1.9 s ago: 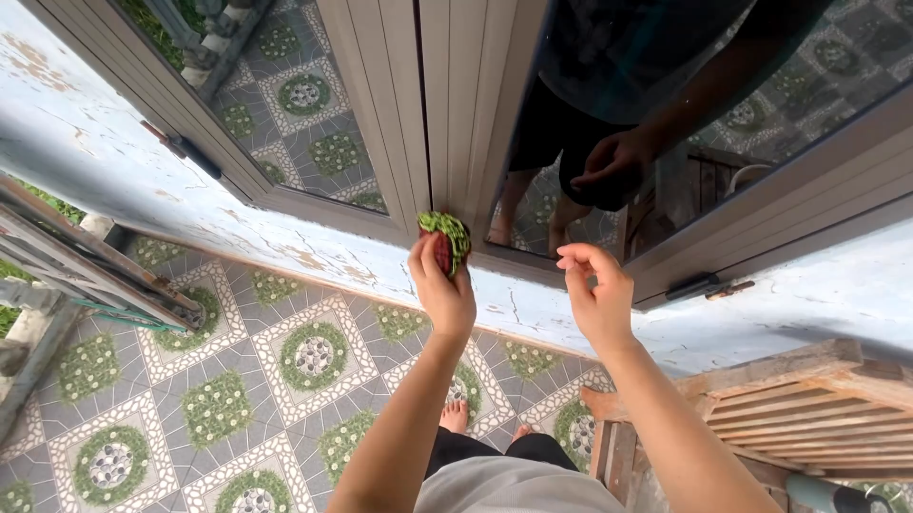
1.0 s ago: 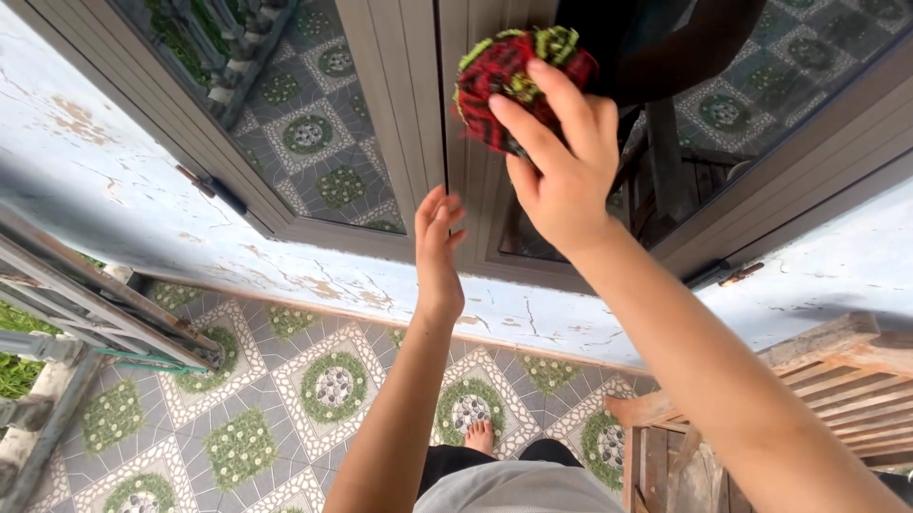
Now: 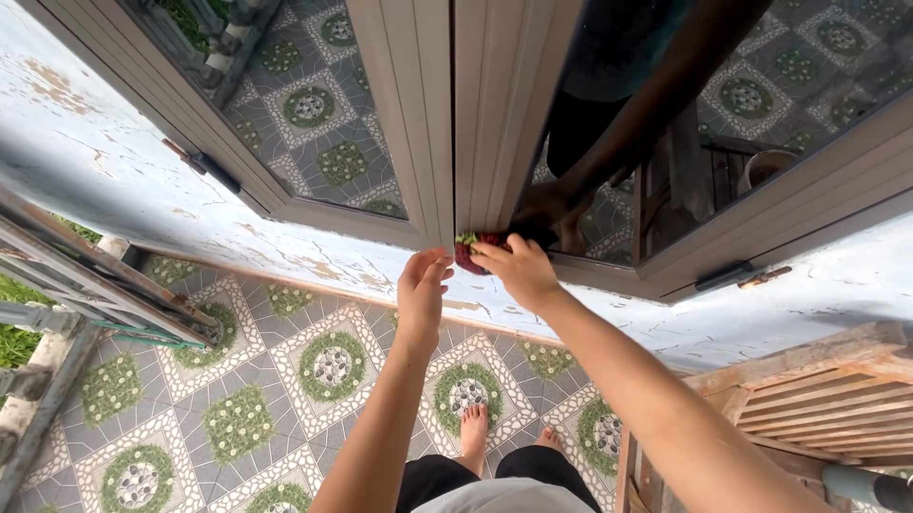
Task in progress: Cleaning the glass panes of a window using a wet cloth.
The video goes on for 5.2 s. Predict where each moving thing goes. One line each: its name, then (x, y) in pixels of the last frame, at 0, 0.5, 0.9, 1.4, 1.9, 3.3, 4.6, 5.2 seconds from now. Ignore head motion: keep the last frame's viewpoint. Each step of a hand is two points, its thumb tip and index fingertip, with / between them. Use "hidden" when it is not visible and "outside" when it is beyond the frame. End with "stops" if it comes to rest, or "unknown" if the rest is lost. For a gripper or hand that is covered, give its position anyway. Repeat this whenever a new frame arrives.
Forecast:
red and green patterned cloth: (476, 252) (510, 211) (550, 283) (559, 271) (589, 273) (668, 143) (621, 161) outside
left hand: (440, 260)/(446, 251) (471, 246)/(478, 238) (468, 254)/(476, 246) (478, 262)/(482, 255) (500, 257)/(505, 253) (521, 232)/(526, 220) (543, 185)/(551, 170) (570, 49)/(576, 11)
right hand: (499, 263)/(472, 254) (513, 235)/(505, 204) (556, 296)/(548, 274) (561, 282)/(554, 261) (617, 273)/(624, 260) (665, 181)/(675, 137) (647, 176)/(627, 161) (676, 66)/outside

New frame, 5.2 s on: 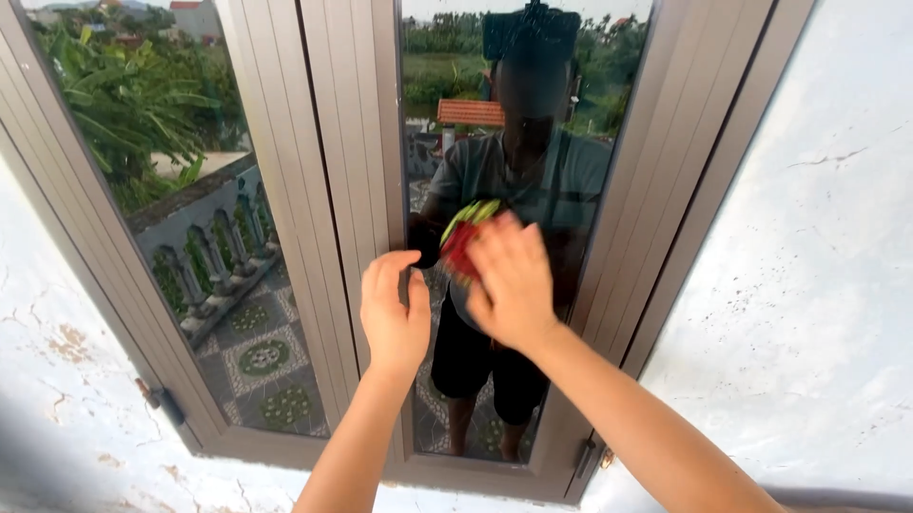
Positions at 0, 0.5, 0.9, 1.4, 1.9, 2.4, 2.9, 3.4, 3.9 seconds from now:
red and green patterned cloth: (469, 238) (508, 104) outside outside outside outside outside outside outside
left hand: (415, 273)/(414, 255) (435, 242)/(399, 195) (426, 233)/(389, 184) (405, 96)/(365, 40) outside outside outside outside outside
right hand: (481, 281)/(478, 242) (493, 157)/(507, 101) (600, 8)/outside (500, 20)/outside outside outside outside unknown

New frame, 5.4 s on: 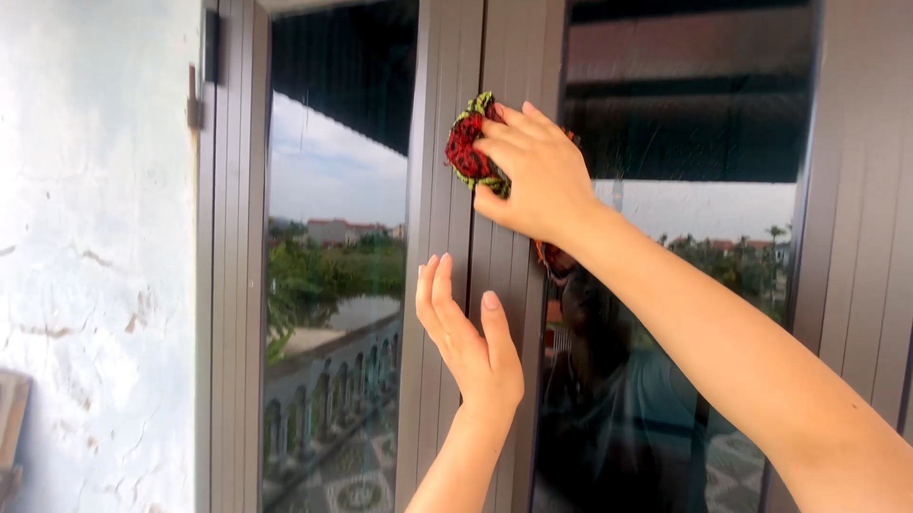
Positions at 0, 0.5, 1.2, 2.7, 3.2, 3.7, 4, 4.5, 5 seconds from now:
red and green patterned cloth: (479, 145) (419, 500) outside outside outside outside outside outside outside
left hand: (487, 296)/(443, 258) (421, 511)/(390, 478) outside outside outside outside outside outside outside
right hand: (482, 190)/(481, 148) outside/(429, 500) outside outside outside outside outside outside outside

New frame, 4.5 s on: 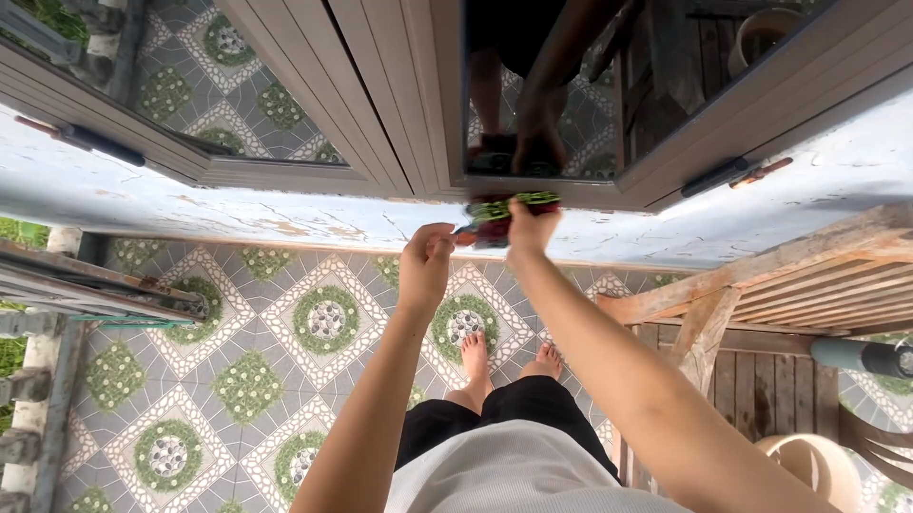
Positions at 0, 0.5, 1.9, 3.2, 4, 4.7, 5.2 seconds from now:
red and green patterned cloth: (505, 218) (576, 220) (413, 224) outside outside outside hidden
left hand: (448, 242)/(454, 231) (432, 235)/(439, 226) (400, 248)/(400, 233) outside outside outside unknown
right hand: (513, 201)/(542, 200) (599, 201)/(618, 200) (416, 210)/(430, 198) outside outside unknown

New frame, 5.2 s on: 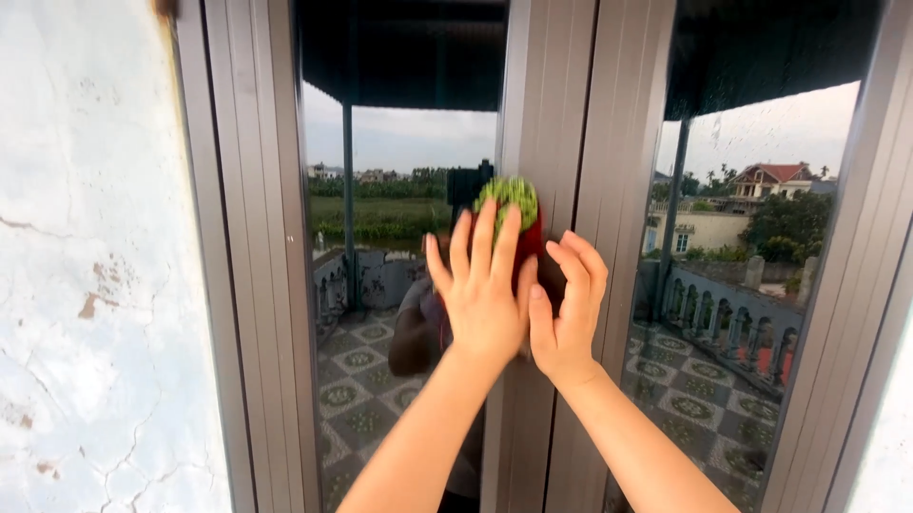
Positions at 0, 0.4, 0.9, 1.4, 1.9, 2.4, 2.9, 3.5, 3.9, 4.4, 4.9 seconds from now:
red and green patterned cloth: (506, 219) (538, 121) (573, 51) outside outside outside outside outside (390, 15) outside outside
left hand: (529, 258)/(512, 208) (543, 156)/(541, 98) (588, 88)/(591, 29) outside outside (548, 28)/outside outside outside (401, 58)/outside outside outside
right hand: (539, 286)/(553, 250) (552, 160)/(568, 117) outside outside (608, 25)/outside (586, 44)/(601, 8) (591, 43)/outside (601, 33)/outside (608, 53)/(624, 9) (603, 65)/(619, 15) (597, 65)/(614, 20)

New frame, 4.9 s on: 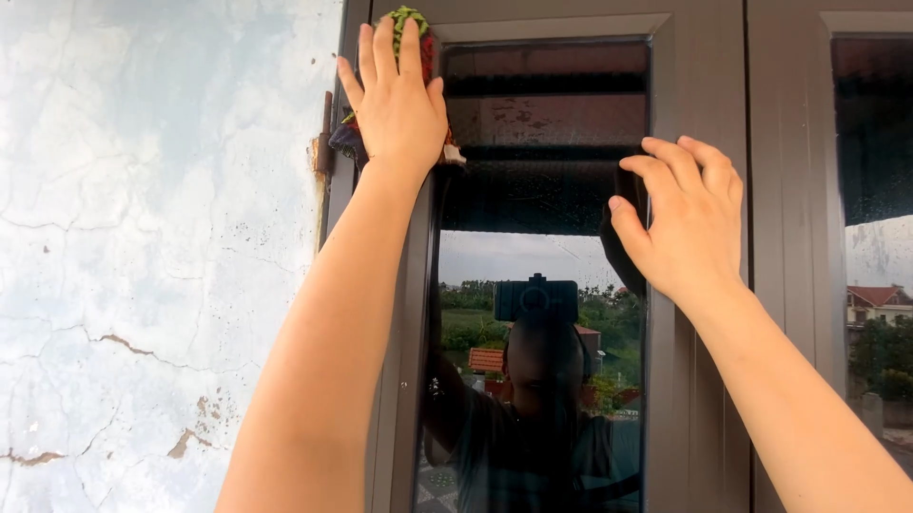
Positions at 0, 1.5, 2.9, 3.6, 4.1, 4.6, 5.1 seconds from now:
red and green patterned cloth: (404, 60) (444, 189) (345, 475) (341, 416) (355, 399) (463, 473) (362, 435)
left hand: (429, 81)/(400, 22) (469, 209)/(452, 160) (364, 492)/(351, 447) (349, 447)/(336, 401) (355, 423)/(354, 380) (473, 504)/(475, 456) (374, 464)/(363, 420)
right hand: (616, 208)/(628, 171) (601, 241)/(615, 200) (496, 456)/(497, 431) (505, 489)/(501, 474) (516, 493)/(510, 479) (558, 505)/(573, 476) outside/(553, 490)

